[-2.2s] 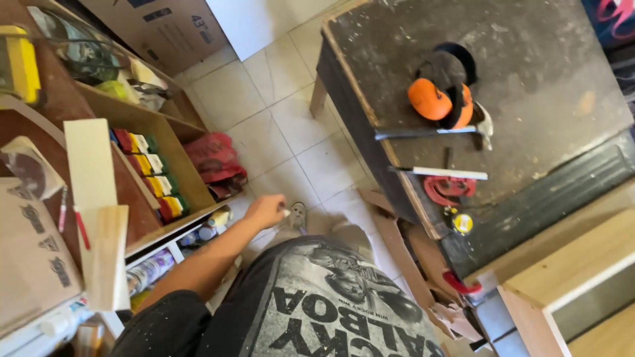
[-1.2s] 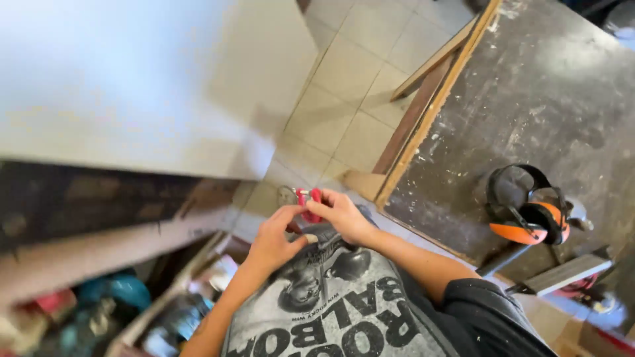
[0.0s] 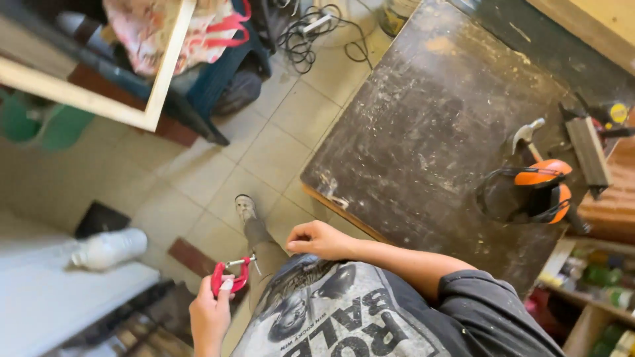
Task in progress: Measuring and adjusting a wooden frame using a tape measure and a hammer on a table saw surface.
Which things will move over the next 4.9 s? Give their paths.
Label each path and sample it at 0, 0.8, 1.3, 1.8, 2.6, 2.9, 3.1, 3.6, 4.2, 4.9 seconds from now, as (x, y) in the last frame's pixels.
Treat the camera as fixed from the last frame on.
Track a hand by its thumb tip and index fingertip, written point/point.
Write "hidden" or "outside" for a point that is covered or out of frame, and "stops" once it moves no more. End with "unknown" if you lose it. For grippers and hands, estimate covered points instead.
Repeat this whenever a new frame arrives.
red C-clamp: (230, 275) (269, 26) outside outside (429, 16) outside outside outside outside outside
left hand: (226, 282)/(230, 279) (263, 32)/(262, 28) outside (413, 3)/(415, 1) (427, 23)/(430, 24) outside outside outside outside outside
right hand: (289, 246)/(290, 250) (310, 78)/(309, 79) (376, 23)/(373, 27) outside outside outside outside outside outside (411, 1)/(414, 5)

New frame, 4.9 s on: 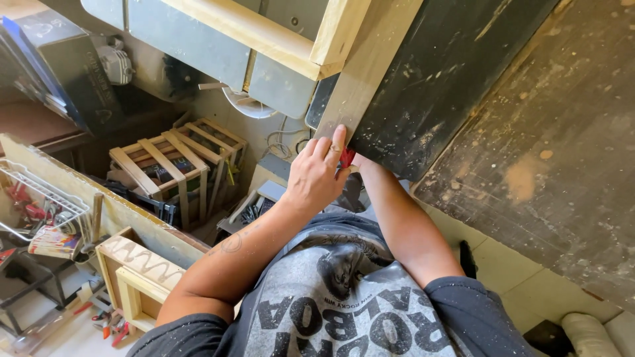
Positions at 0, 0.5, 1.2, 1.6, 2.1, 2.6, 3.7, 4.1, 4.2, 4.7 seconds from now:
red C-clamp: (346, 158) (348, 156) (346, 156) (346, 155) (342, 154) (338, 153) (350, 141) stops
rectangular pine box frame: (283, 25) (283, 25) (283, 25) (283, 25) (283, 25) (283, 25) outside outside (607, 110) outside
left hand: (348, 168)/(343, 125) (348, 169)/(345, 124) (347, 170)/(344, 125) (348, 169)/(344, 125) (346, 166)/(342, 123) (342, 164)/(336, 120) outside/(239, 4) (224, 152)/(207, 151) (236, 188)/(224, 135) outside
right hand: (371, 172)/(368, 158) (392, 180)/(389, 170) (397, 182)/(392, 177) (402, 180)/(396, 179) (401, 179)/(394, 181) (354, 160)/(347, 166) (432, 226)/(422, 230) (463, 259)/(453, 261) (492, 285)/(481, 278) outside

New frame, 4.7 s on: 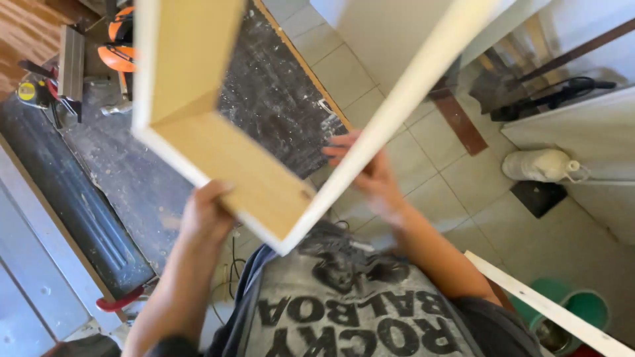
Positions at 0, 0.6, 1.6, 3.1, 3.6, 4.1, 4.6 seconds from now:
rectangular pine box frame: (288, 99) outside outside outside outside outside outside
left hand: (230, 189)/(229, 161) (427, 52)/(441, 53) outside outside outside outside outside
right hand: (347, 177)/(348, 132) outside outside outside outside outside outside

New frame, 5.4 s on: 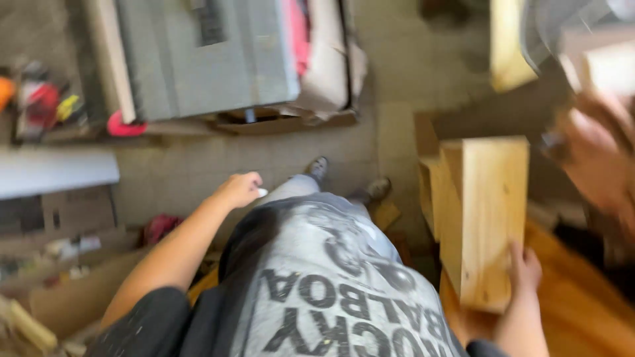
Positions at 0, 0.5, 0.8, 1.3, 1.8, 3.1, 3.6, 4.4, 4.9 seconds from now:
rectangular pine box frame: (484, 220) (454, 180) (388, 115) stops
yellow and black tape measure: (69, 109) (69, 109) (69, 109) (89, 107) (81, 81) (159, 72) (170, 83) (145, 35) (171, 63)
left hand: (265, 192)/(260, 184) (227, 188)/(224, 193) (100, 125)/(91, 121) (103, 114)/(78, 101) (97, 90)/(62, 66) (142, 87)/(142, 85) (160, 91)/(164, 85) (154, 53)/(156, 48) (165, 66)/(172, 67)
right hand: (513, 240)/(512, 252) (460, 175)/(461, 181) (343, 164)/(347, 171) (141, 124)/(153, 124) outside/(1, 125) (149, 80)/(162, 66) (161, 103)/(177, 75) (117, 49)/(132, 7) (148, 74)/(169, 60)

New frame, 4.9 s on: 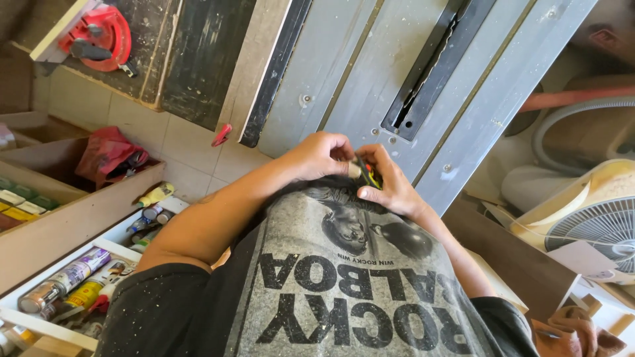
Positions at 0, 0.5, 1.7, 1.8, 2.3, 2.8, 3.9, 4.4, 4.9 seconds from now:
yellow and black tape measure: (367, 173) (428, 158) (464, 123) (465, 122) (463, 126) (461, 131) (393, 185) (373, 201) (383, 196)
claw hammer with black grip: hidden hidden hidden hidden hidden hidden hidden (45, 8) (100, 73)
left hand: (358, 172)/(353, 159) (315, 104)/(311, 106) (313, 49)/(320, 53) (314, 48)/(320, 54) (308, 57)/(313, 59) (306, 59)/(311, 61) (34, 22)/(27, 19) (51, 23)/(20, 2) unknown
right hand: (354, 197)/(356, 152) (417, 169)/(413, 152) (458, 122)/(450, 130) (458, 121)/(450, 131) (454, 124)/(448, 132) (451, 127)/(446, 135) (383, 165)/(379, 178) (368, 176)/(362, 189) (377, 169)/(371, 177)

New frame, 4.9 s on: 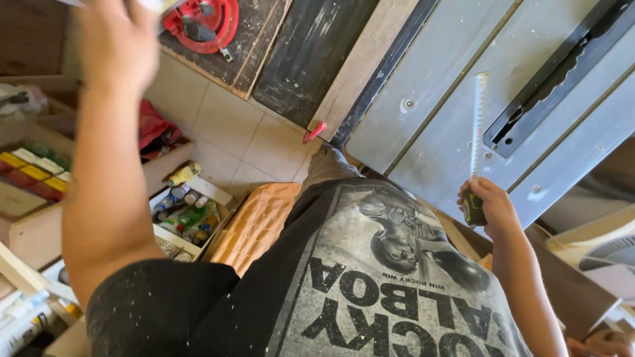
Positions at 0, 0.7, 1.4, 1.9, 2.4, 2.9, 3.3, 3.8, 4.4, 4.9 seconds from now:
yellow and black tape measure: (474, 207) (496, 197) (495, 196) (496, 201) (496, 200) (496, 199) (504, 200) (511, 193) (508, 161) (563, 164)
claw hammer with black grip: (212, 58) (344, 213) (350, 189) outside outside outside outside outside stops
right hand: (471, 178)/(461, 186) (495, 169)/(484, 176) (495, 168)/(485, 177) (500, 174)/(488, 181) (498, 174)/(489, 182) (498, 174)/(489, 181) (500, 179)/(490, 190) (507, 175)/(496, 187) (500, 153)/(493, 158) (557, 144)/(545, 159)

